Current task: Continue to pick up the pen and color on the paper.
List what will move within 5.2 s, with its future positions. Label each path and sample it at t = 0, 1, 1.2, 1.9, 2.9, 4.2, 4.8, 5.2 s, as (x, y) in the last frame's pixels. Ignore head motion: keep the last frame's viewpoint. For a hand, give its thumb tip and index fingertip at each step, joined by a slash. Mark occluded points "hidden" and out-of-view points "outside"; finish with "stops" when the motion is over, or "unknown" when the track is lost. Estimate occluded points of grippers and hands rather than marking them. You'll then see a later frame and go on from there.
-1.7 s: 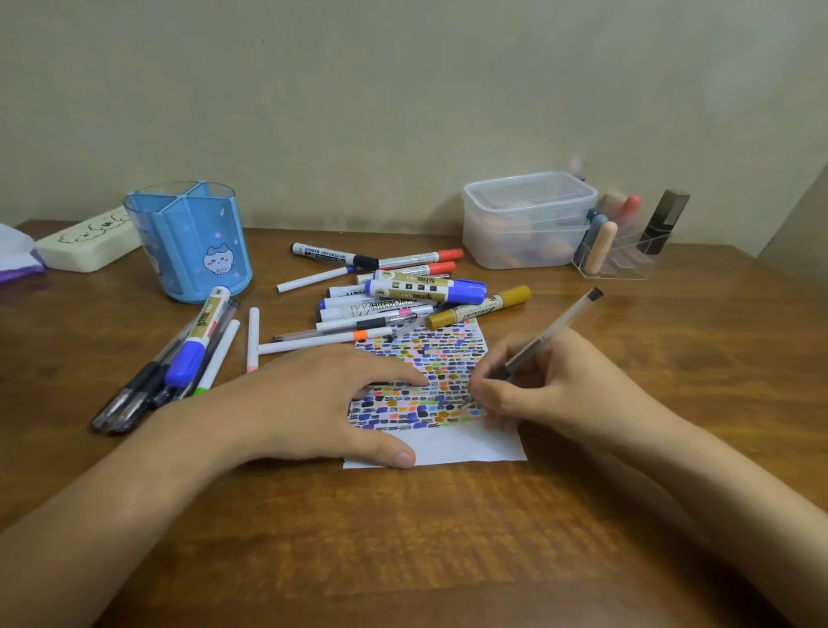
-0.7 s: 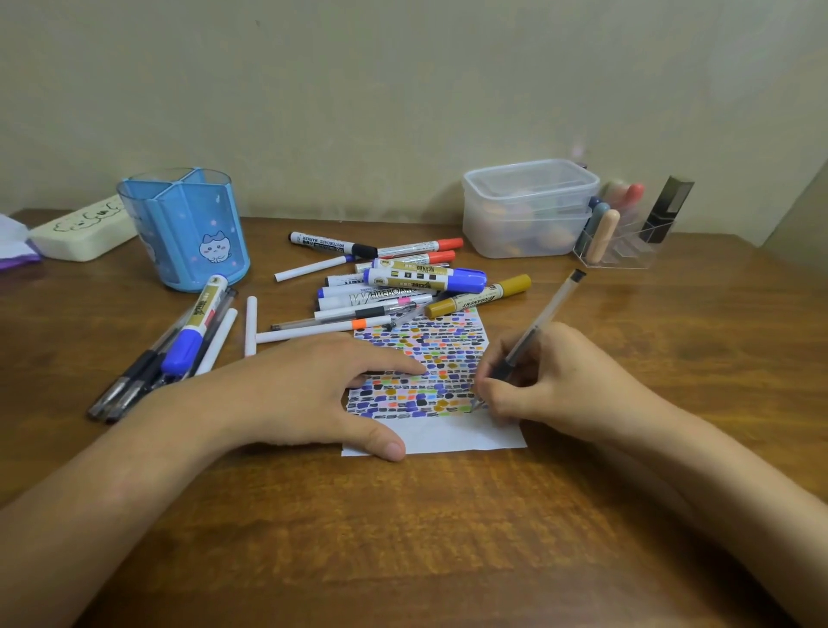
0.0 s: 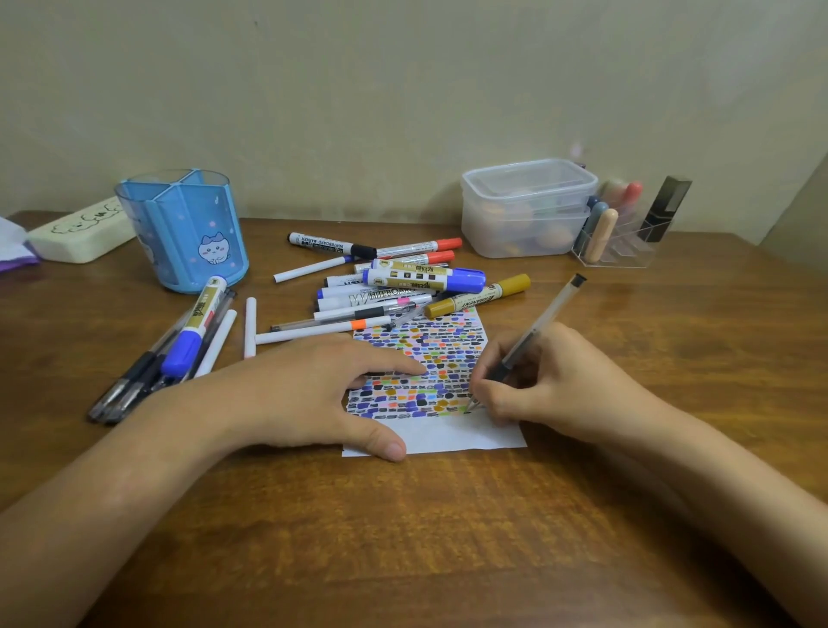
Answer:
clear gel pen with black grip: (529, 338) (531, 337) (532, 334) (529, 334) (529, 333) (516, 305) (476, 327) (437, 323)
left hand: (418, 455)/(442, 359) (419, 454)/(443, 358) (419, 455)/(443, 358) (419, 454)/(443, 358) (419, 453)/(443, 357) (414, 370)/(435, 349) (424, 362)/(446, 349) (420, 351)/(424, 347)
right hand: (472, 392)/(476, 398) (471, 391)/(475, 399) (472, 388)/(480, 395) (472, 387)/(478, 394) (470, 388)/(476, 396) (481, 332)/(472, 340) (471, 351)/(451, 340) (471, 344)/(454, 338)

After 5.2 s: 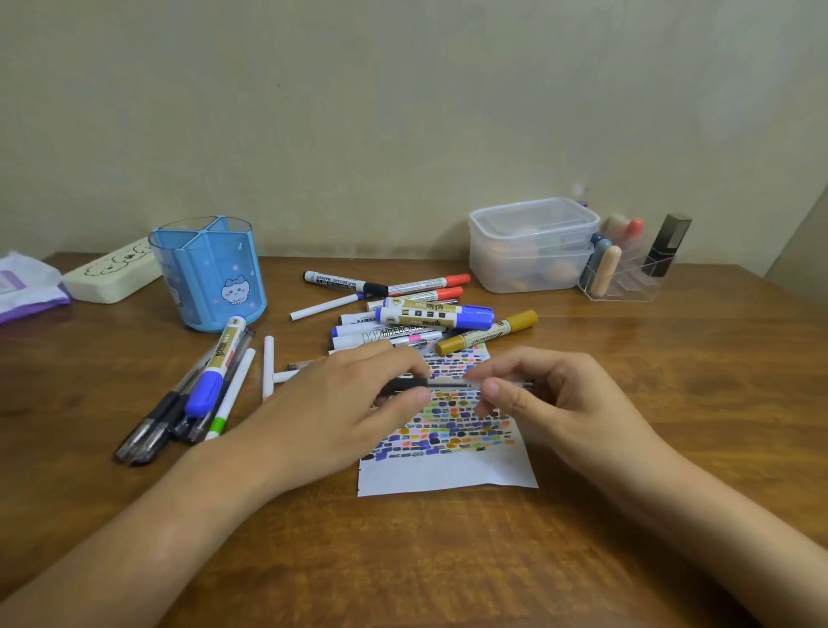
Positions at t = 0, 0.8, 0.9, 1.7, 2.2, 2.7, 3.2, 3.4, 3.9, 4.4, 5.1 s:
clear gel pen with black grip: (453, 383) (445, 397) (443, 397) (315, 392) (244, 389) stops
white marker with orange band: (286, 375) (286, 375) (286, 375) (286, 375) (286, 375) (329, 366) (334, 307) (411, 324) (499, 393) (513, 395) (512, 395)
left hand: (432, 392)/(436, 387) (429, 388)/(425, 409) (429, 394)/(429, 410) (282, 353)/(273, 354) (295, 359)/(283, 355) (319, 369)/(301, 367) (312, 301)/(304, 322) (387, 323)/(387, 327) (451, 355)/(453, 362) (461, 417)/(472, 399) (450, 407)/(458, 415)
right hand: (482, 386)/(465, 379) (477, 383)/(469, 419) (475, 384)/(465, 418) (467, 405)/(451, 396) (467, 407)/(448, 410) (468, 408)/(449, 413) (469, 404)/(448, 396) (472, 399)/(446, 342) (489, 395)/(486, 376) (481, 376)/(472, 396) (495, 380)/(468, 405)

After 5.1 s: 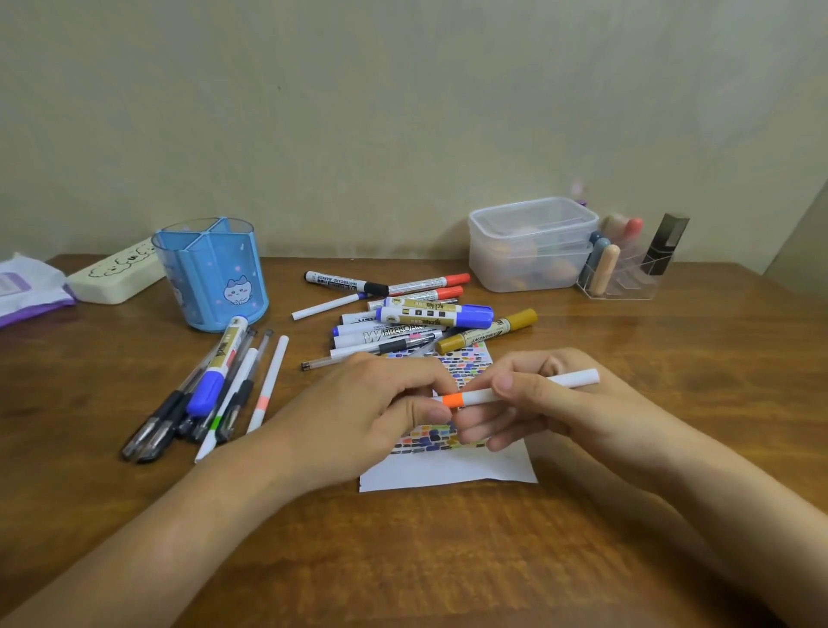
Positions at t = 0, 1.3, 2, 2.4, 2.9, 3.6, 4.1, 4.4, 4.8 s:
white marker with orange band: (510, 391) (537, 376) stops
left hand: (450, 404)/(458, 413) (457, 470)/(473, 404) stops
right hand: (494, 378)/(468, 402) (501, 428)/(494, 426) stops

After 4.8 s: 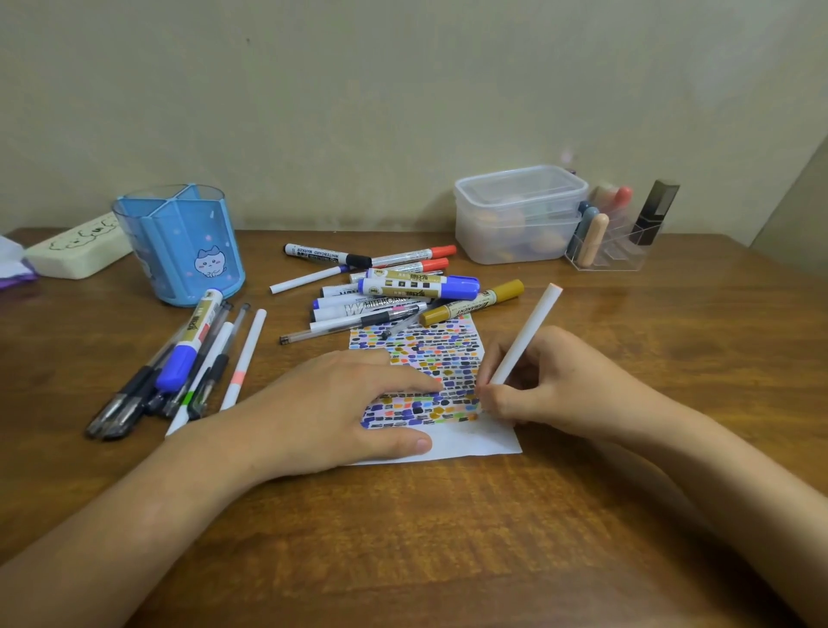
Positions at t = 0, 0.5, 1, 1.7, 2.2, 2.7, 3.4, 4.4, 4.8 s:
white marker with orange band: (521, 342) (521, 343) (527, 328) (509, 334) (479, 344) (449, 336) (430, 339) (236, 309) (235, 330)
left hand: (436, 440)/(454, 375) (437, 441)/(454, 369) (395, 365)/(423, 360) (419, 382)/(454, 345) (426, 378)/(454, 348) (408, 356)/(422, 353) (419, 332)/(414, 349) (266, 307)/(264, 298) (259, 325)/(252, 322)
right hand: (482, 397)/(480, 399) (485, 398)/(480, 398) (472, 370)/(478, 362) (477, 339)/(467, 348) (466, 356)/(466, 351) (480, 334)/(464, 325) (468, 345)/(463, 371) (462, 359)/(441, 345) (463, 367)/(443, 373)

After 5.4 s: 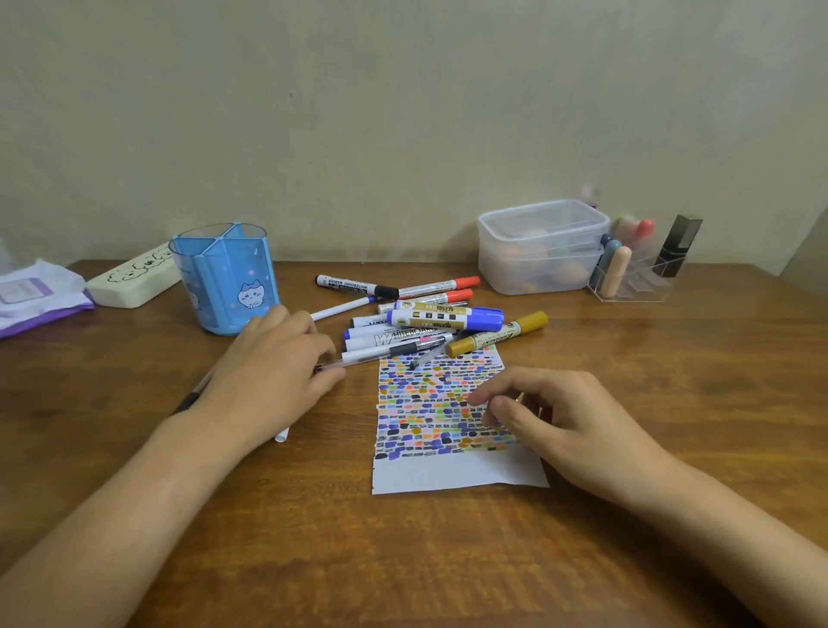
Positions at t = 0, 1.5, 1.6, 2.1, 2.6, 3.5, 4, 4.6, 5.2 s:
clear gel pen with black grip: (383, 352) (521, 397) (523, 398) (513, 404) (573, 373) stops
left hand: (354, 360)/(347, 346) (487, 416)/(496, 371) (483, 413)/(493, 384) (481, 404)/(458, 421) (468, 447)/(469, 381) (464, 474)/(472, 403) stops
right hand: (493, 402)/(472, 408) (488, 382)/(485, 397) (494, 395)/(488, 393) (489, 379)/(476, 426) (516, 365)/(511, 392) (520, 427)/(519, 429) stops

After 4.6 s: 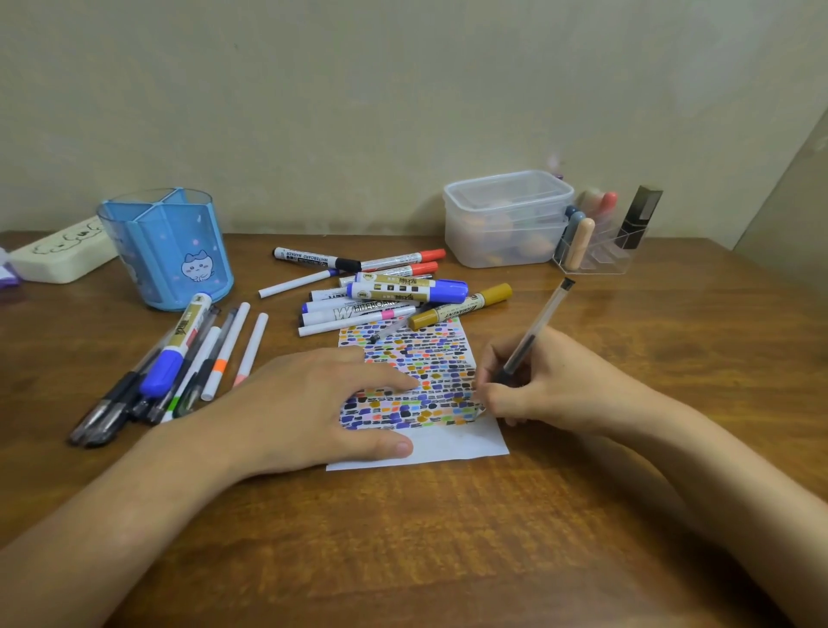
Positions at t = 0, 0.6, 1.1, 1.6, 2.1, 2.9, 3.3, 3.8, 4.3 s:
left hand: (420, 445)/(433, 376) (419, 446)/(435, 376) (420, 447)/(435, 377) (419, 445)/(435, 376) (420, 448)/(436, 375) (420, 446)/(434, 375) (419, 446)/(435, 374) (420, 442)/(432, 369) (343, 328)/(372, 324)
right hand: (476, 398)/(478, 399) (475, 396)/(479, 399) (475, 397)/(481, 398) (475, 399)/(477, 400) (474, 398)/(476, 402) (474, 396)/(476, 402) (471, 395)/(479, 399) (473, 393)/(476, 399) (459, 363)/(472, 361)

